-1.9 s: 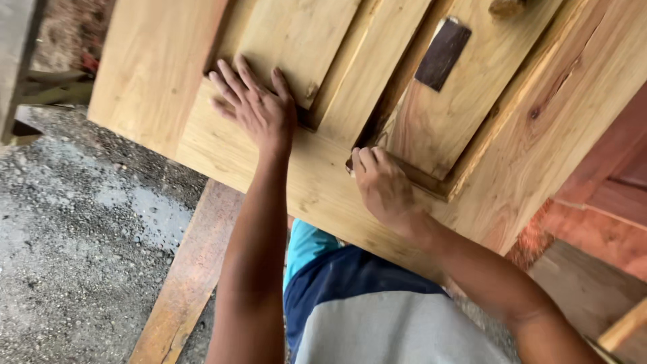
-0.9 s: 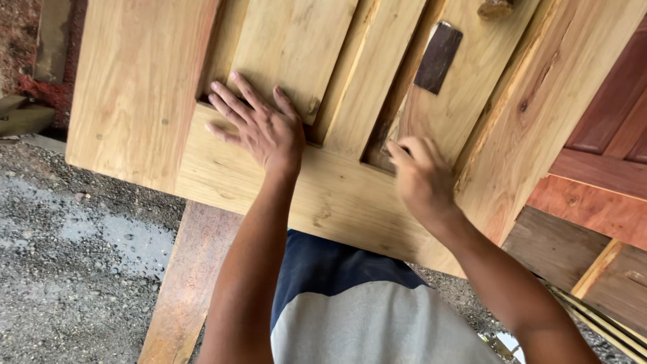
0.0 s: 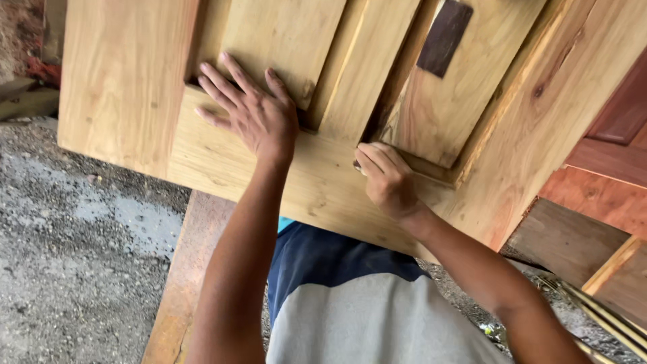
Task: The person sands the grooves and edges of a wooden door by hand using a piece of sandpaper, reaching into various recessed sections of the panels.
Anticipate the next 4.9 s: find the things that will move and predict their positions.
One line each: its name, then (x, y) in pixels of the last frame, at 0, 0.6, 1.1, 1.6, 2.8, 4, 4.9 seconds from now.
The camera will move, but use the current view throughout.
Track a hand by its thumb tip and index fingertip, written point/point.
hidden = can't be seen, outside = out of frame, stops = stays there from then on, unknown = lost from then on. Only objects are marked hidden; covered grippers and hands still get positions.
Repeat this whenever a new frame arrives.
squarish worn dark sandpaper piece: (359, 164) (381, 184) (372, 164) (366, 153) (489, 105) stops
wide chisel with wooden handle: hidden hidden hidden hidden (539, 26) (430, 177) (432, 177)
right hand: (376, 168)/(363, 160) (389, 173)/(379, 166) (377, 163)/(375, 165) (373, 157)/(373, 156) outside/(558, 1) (471, 199)/(450, 177) (475, 201)/(452, 177)

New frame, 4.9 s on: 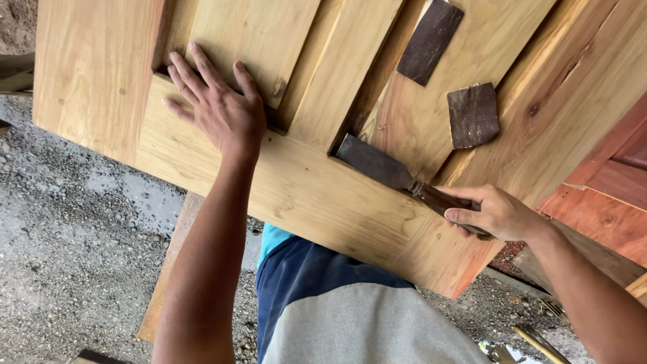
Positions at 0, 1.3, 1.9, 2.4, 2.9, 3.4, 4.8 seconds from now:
squarish worn dark sandpaper piece: (473, 116) (473, 116) (473, 116) (473, 116) (407, 177) hidden (479, 108)
rectangular folded dark sandpaper piece: (430, 41) (430, 41) (430, 41) (430, 41) (430, 41) (430, 41) (388, 174)
wide chisel with wooden handle: (412, 186) (573, 38) (579, 20) (587, 21) hidden hidden hidden
left hand: (236, 63)/(189, 45) (234, 64)/(189, 45) (237, 60)/(191, 41) (251, 70)/(221, 48) (342, 33)/outside outside outside
right hand: (449, 218)/(432, 189) (577, 2)/outside outside/(617, 8) (475, 68)/(513, 42) (410, 189)/(408, 176) (342, 180)/(342, 162) (402, 181)/(391, 165)

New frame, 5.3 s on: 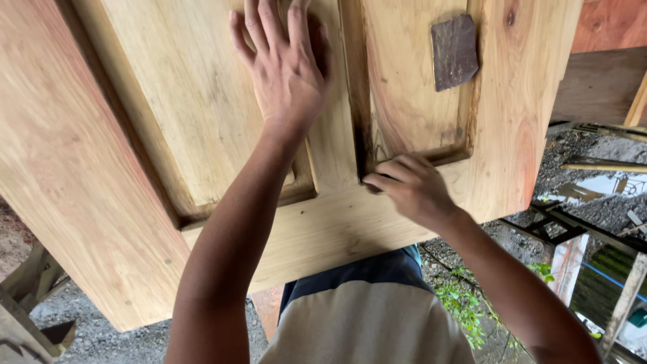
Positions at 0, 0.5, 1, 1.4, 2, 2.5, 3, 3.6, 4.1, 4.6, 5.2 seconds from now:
rectangular folded dark sandpaper piece: (376, 184) (371, 181) (372, 184) (420, 175) (394, 186) (390, 186) (410, 183) (472, 145) (407, 171) (426, 155) (440, 159)
left hand: (316, 29)/(296, 1) (315, 28)/outside (314, 27)/outside (311, 27)/outside (315, 25)/outside (313, 26)/outside (316, 25)/(296, 3) (359, 63)/(357, 37) (407, 175)/(410, 162) (437, 164)/(437, 158) (445, 167)/(459, 152)
right hand: (398, 173)/(376, 177) (400, 172)/(376, 177) (398, 171)/(377, 175) (419, 167)/(398, 170) (392, 180)/(381, 176) (386, 180)/(379, 177) (407, 185)/(394, 176) (471, 161)/(466, 152) (535, 129)/(542, 119) (526, 113)/(517, 121) (543, 120)/(528, 123)

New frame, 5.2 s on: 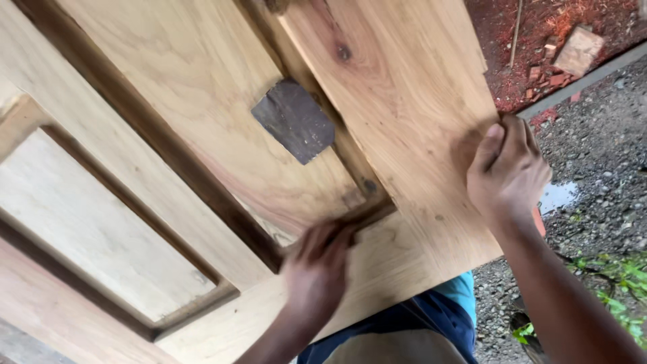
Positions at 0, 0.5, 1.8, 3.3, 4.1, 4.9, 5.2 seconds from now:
rectangular folded dark sandpaper piece: (339, 235) (333, 229) (386, 221) (362, 246) (387, 213) (341, 244) (336, 254)
left hand: (349, 241)/(364, 218) (350, 235)/(357, 223) (378, 233)/(383, 210) (361, 247)/(371, 227) (381, 233)/(383, 204) (360, 237)/(361, 215) (350, 243)/(355, 234)
right hand: (502, 124)/(497, 125) (503, 121)/(499, 119) (506, 116)/(503, 116) (506, 117)/(499, 119) (503, 114)/(504, 115) stops

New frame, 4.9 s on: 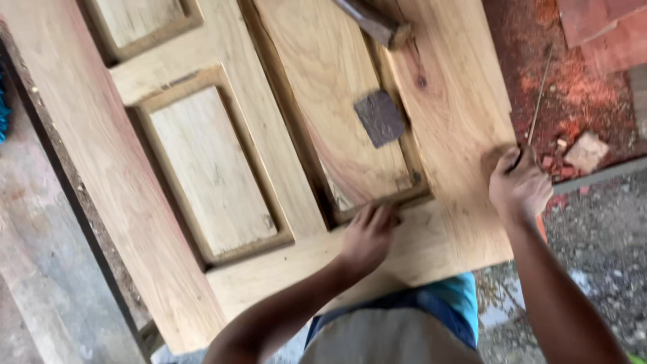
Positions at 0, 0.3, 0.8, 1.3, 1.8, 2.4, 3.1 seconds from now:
rectangular folded dark sandpaper piece: (384, 217) (379, 223) (406, 208) (411, 197) (385, 215) (382, 206) (399, 222)
left hand: (400, 215)/(405, 195) (393, 216)/(398, 210) (402, 213)/(405, 202) (409, 204)/(415, 197) (393, 222)/(404, 204) (389, 213)/(399, 200) (412, 214)/(416, 202)

